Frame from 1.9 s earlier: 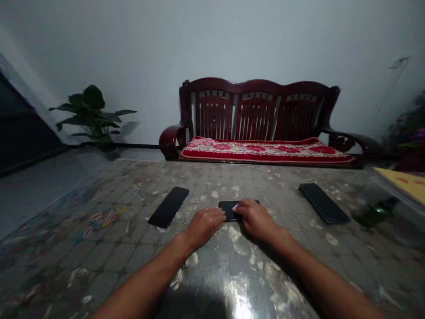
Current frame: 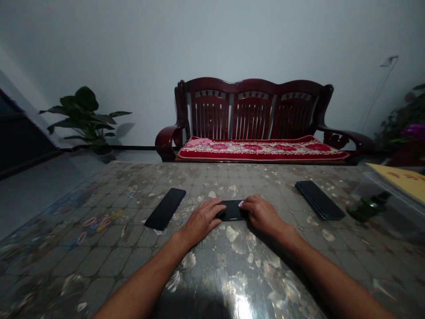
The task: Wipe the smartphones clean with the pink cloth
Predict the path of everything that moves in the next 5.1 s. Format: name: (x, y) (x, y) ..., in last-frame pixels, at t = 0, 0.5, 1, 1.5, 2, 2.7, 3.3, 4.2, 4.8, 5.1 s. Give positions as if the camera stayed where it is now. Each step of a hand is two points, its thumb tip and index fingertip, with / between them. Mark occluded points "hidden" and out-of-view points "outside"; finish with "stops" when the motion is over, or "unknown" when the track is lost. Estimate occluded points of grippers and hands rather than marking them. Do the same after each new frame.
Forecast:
left hand: (217, 219)/(225, 209) (221, 220)/(225, 210) (223, 219)/(227, 208) (223, 221)/(227, 208) stops

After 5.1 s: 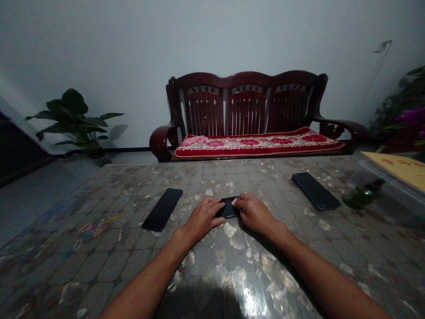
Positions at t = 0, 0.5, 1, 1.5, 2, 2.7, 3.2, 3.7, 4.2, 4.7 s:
dark blue smartphone: (232, 206) (233, 206) (234, 204) (236, 201) (235, 195) (230, 191) (229, 191) (230, 191) (236, 189) (237, 190)
small pink cloth: (234, 201) (234, 202) (249, 192) (251, 189) (252, 184) (249, 180) (248, 182) (249, 179) (256, 183) (256, 185)
left hand: (223, 220)/(225, 206) (222, 220)/(226, 207) (223, 218)/(226, 206) (221, 210)/(224, 204) (219, 199)/(222, 197) (218, 196)/(220, 192) (219, 196)/(219, 196) (222, 195)/(224, 192) stops
right hand: (242, 207)/(233, 208) (239, 209)/(231, 208) (256, 199)/(247, 196) (255, 191)/(248, 190) (256, 183)/(250, 183) (254, 189)/(244, 185) (254, 190)/(243, 186) (253, 190)/(243, 184) (257, 185)/(250, 180) (256, 186)/(249, 182)

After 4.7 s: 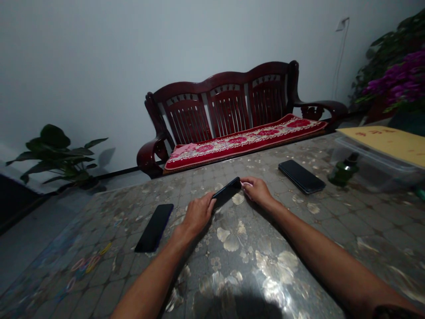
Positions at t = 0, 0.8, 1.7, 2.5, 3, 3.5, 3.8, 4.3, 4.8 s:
dark blue smartphone: (225, 192) (220, 190) (221, 194) (216, 193) (222, 199) (224, 201) stops
small pink cloth: (243, 183) (236, 169) (221, 192) (223, 192) (225, 199) stops
left hand: (213, 201)/(215, 197) (208, 201)/(212, 197) (213, 213)/(218, 207) (208, 204)/(208, 203) (220, 204)/(219, 203) (227, 212)/(223, 204) (228, 226)/(228, 209) (224, 225)/(221, 213) (222, 224)/(219, 210)
right hand: (243, 184)/(237, 182) (244, 176)/(235, 172) (228, 204)/(216, 198) (235, 199)/(221, 197) (236, 203)/(224, 202) stops

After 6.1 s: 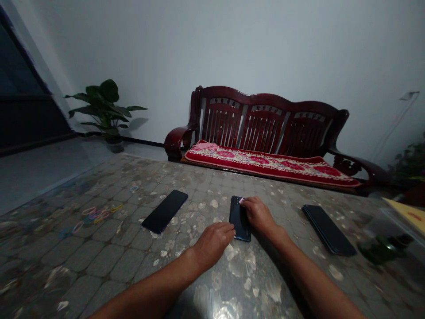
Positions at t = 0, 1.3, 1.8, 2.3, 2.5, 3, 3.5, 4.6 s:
small pink cloth: (241, 201) (241, 200) (239, 196) (235, 210) (239, 209) (241, 218) (241, 230) (260, 218)
left hand: (230, 236)/(235, 237) (230, 236)/(236, 236) (229, 236)/(235, 237) (230, 236)/(235, 237) (229, 236)/(236, 236) (232, 237)/(234, 240) (232, 239)/(236, 237) (233, 218)/(243, 201)
right hand: (249, 209)/(239, 205) (249, 208)/(238, 204) (246, 203)/(235, 198) (244, 217)/(231, 214) (249, 217)/(236, 215) (249, 226)/(238, 226) (246, 240)/(236, 237) (264, 224)/(257, 224)

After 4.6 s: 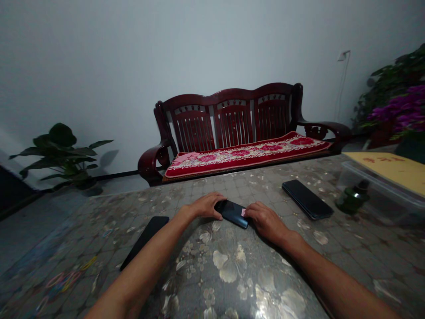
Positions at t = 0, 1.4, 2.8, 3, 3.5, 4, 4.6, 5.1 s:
dark blue smartphone: (232, 213) (230, 226) stops
small pink cloth: (244, 213) (246, 217) (246, 210) (237, 214) (232, 217) (233, 215) (234, 215) (238, 213)
left hand: (221, 221)/(227, 200) (218, 244)/(219, 225) (219, 242)/(220, 224) (218, 243)/(219, 224) (219, 245)/(218, 228) stops
right hand: (249, 216)/(242, 219) (257, 223)/(245, 225) (254, 215)/(243, 214) (245, 220)/(235, 222) (239, 221)/(230, 223) (239, 220)/(232, 219) (241, 218)/(233, 219) (244, 215)/(237, 217)

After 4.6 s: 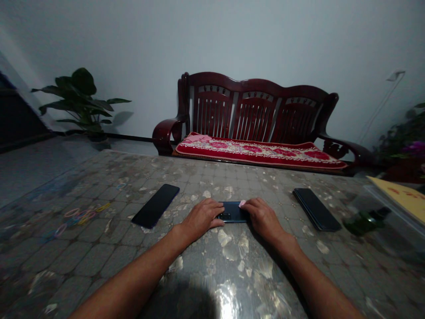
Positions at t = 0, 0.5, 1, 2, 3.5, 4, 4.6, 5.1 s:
small pink cloth: (242, 204) (246, 203) (239, 203) (225, 203) (232, 214) (238, 211) (250, 204) (251, 202)
right hand: (249, 209)/(240, 207) (252, 207)/(244, 207) (243, 208)/(236, 207) (228, 208)/(224, 207) (237, 222)/(230, 221) (243, 218)/(235, 216) (255, 209)/(247, 207) (256, 207)/(247, 206)

